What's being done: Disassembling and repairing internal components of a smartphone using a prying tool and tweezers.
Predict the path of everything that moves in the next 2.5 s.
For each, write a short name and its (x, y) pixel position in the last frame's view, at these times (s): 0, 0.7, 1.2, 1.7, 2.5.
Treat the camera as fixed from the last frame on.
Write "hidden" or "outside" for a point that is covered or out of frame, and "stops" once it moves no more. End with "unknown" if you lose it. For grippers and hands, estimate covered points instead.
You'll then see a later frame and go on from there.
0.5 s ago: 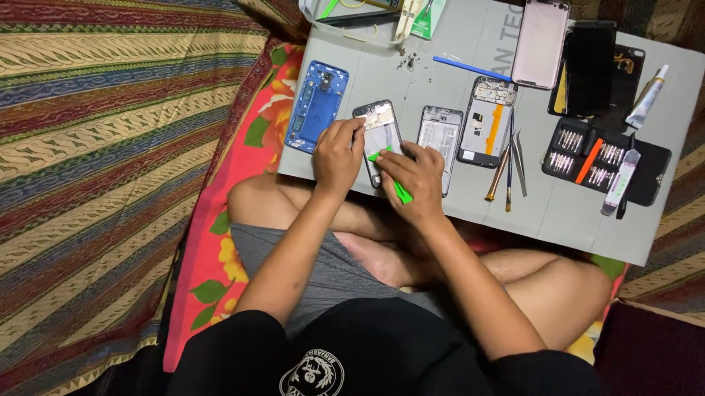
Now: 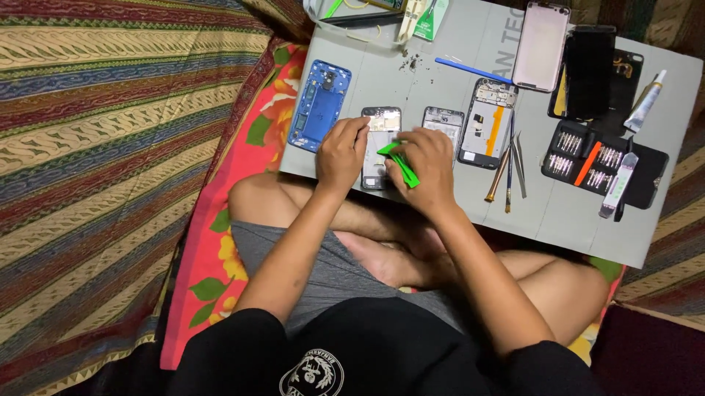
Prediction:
green plastic pry tool: (401, 165) (397, 159) (392, 155) stops

